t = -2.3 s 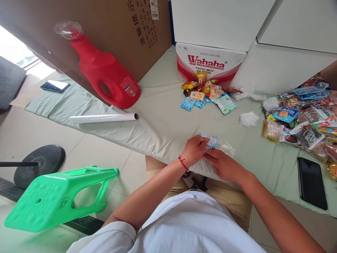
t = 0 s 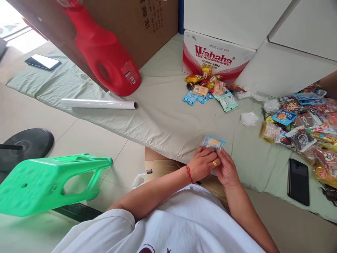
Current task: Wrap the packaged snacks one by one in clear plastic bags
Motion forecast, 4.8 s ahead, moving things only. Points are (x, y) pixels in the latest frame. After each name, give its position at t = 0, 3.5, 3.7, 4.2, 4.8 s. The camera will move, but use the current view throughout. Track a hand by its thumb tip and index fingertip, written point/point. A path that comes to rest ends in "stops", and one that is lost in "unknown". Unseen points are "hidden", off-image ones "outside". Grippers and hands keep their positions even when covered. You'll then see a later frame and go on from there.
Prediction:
light blue snack packet: (214, 143) (287, 153) stops
clear plastic wrap piece: (215, 143) (288, 152) stops
long gold snack packet: (271, 132) (293, 127) (314, 123) (325, 140) (325, 140)
rounded yellow snack packet: hidden hidden hidden (265, 137) (272, 131)
left hand: (215, 161)/(219, 163) (176, 133)/(178, 135) stops
right hand: (220, 148)/(213, 147) (299, 130)/(305, 123) (321, 127)/(331, 117) (269, 126)/(269, 124) (272, 135)/(277, 126)

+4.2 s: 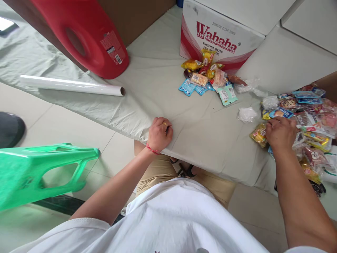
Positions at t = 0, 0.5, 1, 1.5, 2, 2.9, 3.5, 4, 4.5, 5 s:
rounded yellow snack packet: (260, 134) (267, 129) (266, 133) stops
clear plastic wrap sheet: (261, 93) (261, 93) (261, 93) (243, 100) (221, 109) (216, 105) (211, 109) (215, 115) (218, 110) (215, 106)
left hand: (169, 127)/(172, 129) (169, 126)/(172, 129) (169, 127)/(172, 129) (168, 125)/(171, 126) (222, 114)/(216, 112) (206, 92)/(201, 98) (209, 93)/(203, 100) (211, 97)/(204, 99) (206, 89)/(201, 101) (214, 105)/(213, 110)
right hand: (266, 123)/(266, 121) (267, 133)/(273, 123) (274, 114)/(276, 115) unknown

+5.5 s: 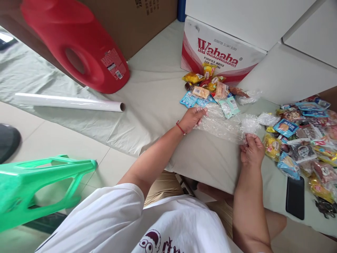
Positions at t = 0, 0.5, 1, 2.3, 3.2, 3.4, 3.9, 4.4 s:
clear plastic wrap sheet: (222, 125) (226, 130) (220, 126) (201, 136) (199, 138) (203, 139) (206, 140) (202, 140)
left hand: (210, 107)/(206, 116) (211, 113)/(204, 119) (203, 106)/(201, 115) (207, 149)/(209, 151) (216, 166)/(212, 165) (215, 170)/(214, 170) (199, 153)/(195, 152) (210, 174)/(202, 152)
right hand: (246, 134)/(247, 137) (252, 142)/(254, 146) (240, 148)/(243, 146) (231, 164)/(229, 165) (219, 174)/(219, 167) (219, 168)/(217, 167) (228, 167)/(227, 163) (214, 157)/(212, 157)

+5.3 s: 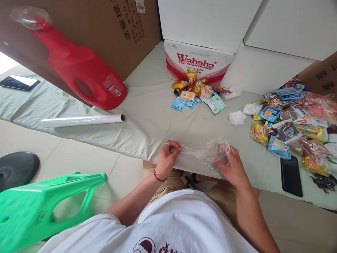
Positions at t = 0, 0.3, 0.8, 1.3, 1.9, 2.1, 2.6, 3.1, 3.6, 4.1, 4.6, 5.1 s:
clear plastic wrap sheet: (201, 157) (195, 156) (202, 157) (204, 157) (198, 151) (198, 152) (196, 153) (195, 150) (203, 152) (198, 155) (198, 145) (199, 142)
left hand: (181, 150)/(178, 150) (176, 160)/(176, 148) (192, 150)/(194, 152) (201, 154)/(198, 152) (171, 130)/(169, 139) (170, 132)/(168, 140) (168, 133)/(167, 141) (168, 133)/(167, 140) (169, 133)/(167, 140) (171, 134)/(169, 141) (169, 146)/(169, 142) (198, 140)/(194, 125)
right hand: (213, 157)/(216, 146) (207, 149)/(205, 147) (205, 148)/(207, 140) (206, 150)/(211, 141) (226, 146)/(225, 148) (224, 148)/(229, 143) (222, 127)/(222, 131) (213, 145)/(213, 146) (235, 133)/(239, 131) (199, 138)/(199, 139) (197, 116)/(198, 118) (189, 116)/(193, 119)

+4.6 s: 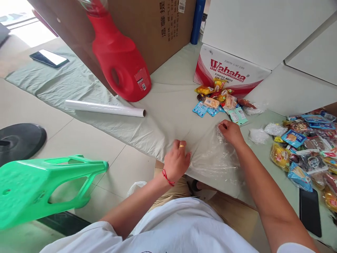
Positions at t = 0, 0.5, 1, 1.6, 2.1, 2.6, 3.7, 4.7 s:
clear plastic wrap sheet: (217, 156) (218, 153) (214, 152) (215, 154) (215, 145) (213, 144) (215, 150) (214, 150)
left hand: (188, 151)/(187, 147) (219, 152)/(218, 135) (194, 134)/(196, 138) (195, 133)/(195, 135) (195, 139)/(191, 129) (193, 120)/(195, 127) (192, 128)/(193, 127) (202, 129)/(207, 122)
right hand: (219, 125)/(219, 128) (210, 124)/(214, 127) (222, 126)/(221, 125) (214, 135)/(206, 131) (197, 134)/(195, 122) (187, 151)/(187, 139) (185, 158)/(185, 146) unknown

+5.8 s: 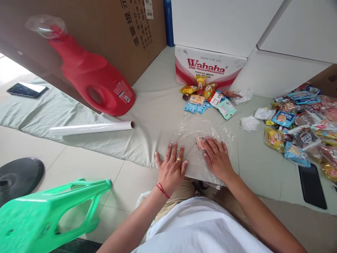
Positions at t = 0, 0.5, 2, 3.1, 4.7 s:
clear plastic wrap sheet: (204, 149) (204, 149) (204, 149) (201, 140) (200, 150)
small pink-orange snack packet: (203, 143) (206, 142) (208, 154) (204, 150) (200, 152)
left hand: (186, 161)/(185, 148) (184, 160)/(188, 147) (187, 150)/(192, 139) (175, 142)/(173, 143) (171, 133)/(167, 129)
right hand: (206, 153)/(202, 142) (205, 183)/(201, 166) (218, 168)/(213, 155) (226, 142)/(224, 141) (208, 162)/(196, 156)

